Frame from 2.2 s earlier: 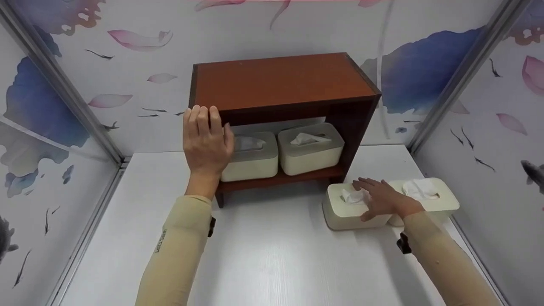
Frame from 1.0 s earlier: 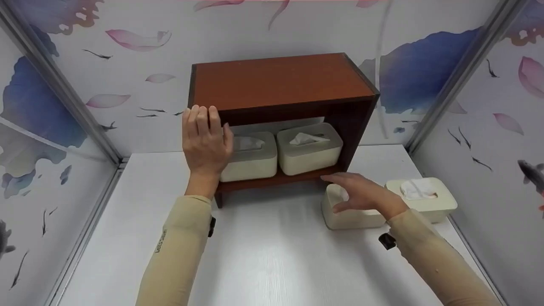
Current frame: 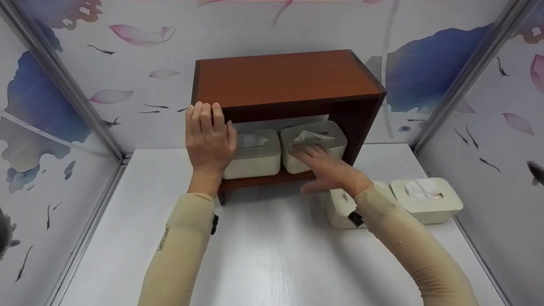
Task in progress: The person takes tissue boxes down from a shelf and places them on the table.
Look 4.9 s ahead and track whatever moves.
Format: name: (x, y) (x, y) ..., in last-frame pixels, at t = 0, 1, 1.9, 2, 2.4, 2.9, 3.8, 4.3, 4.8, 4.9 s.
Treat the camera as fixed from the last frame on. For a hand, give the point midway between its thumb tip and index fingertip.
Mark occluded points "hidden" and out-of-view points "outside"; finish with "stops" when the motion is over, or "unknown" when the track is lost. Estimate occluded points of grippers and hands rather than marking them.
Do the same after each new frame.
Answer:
cream tissue box: (314, 146) (314, 146) (313, 145) (313, 145) (312, 145) (313, 145) (315, 140) (317, 142) (320, 152) (321, 154)
right hand: (298, 173) (291, 149) (302, 146) (302, 146) (302, 147) (301, 148) (301, 141) (301, 139) (306, 151) (307, 154)

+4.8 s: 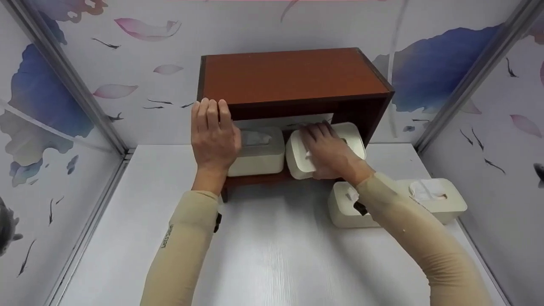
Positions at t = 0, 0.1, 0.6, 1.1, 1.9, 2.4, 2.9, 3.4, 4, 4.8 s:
cream tissue box: (326, 150) (327, 153) (324, 172) (317, 205) (324, 246) (345, 253) (382, 250) (413, 247) (433, 245) (443, 242)
right hand: (311, 149) (312, 152) (306, 172) (299, 205) (306, 245) (326, 251) (364, 249) (396, 246) (417, 240) (431, 239)

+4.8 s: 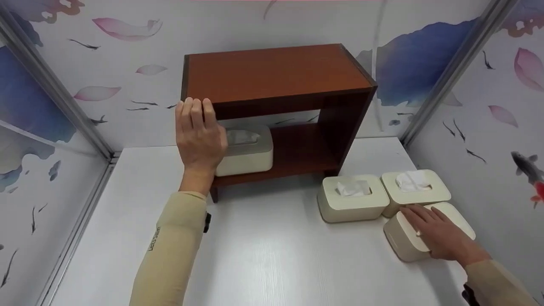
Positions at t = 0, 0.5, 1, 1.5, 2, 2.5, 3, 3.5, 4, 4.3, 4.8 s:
right hand: (418, 229) (415, 231) (395, 222) (357, 215) (319, 214) (286, 199) (266, 170) (253, 151) (247, 148) stops

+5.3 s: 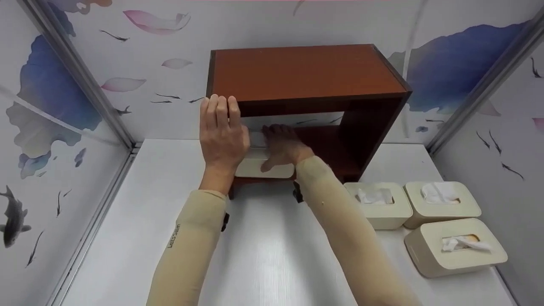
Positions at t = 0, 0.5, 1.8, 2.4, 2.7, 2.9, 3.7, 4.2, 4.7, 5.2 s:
cream tissue box: (264, 153) (264, 156) (292, 184) (302, 214) (311, 229) (321, 235) (358, 245) (379, 246) (383, 246) hidden
right hand: (266, 149) (267, 151) (296, 182) (305, 212) (313, 225) (322, 232) (361, 243) (383, 245) (386, 246) unknown

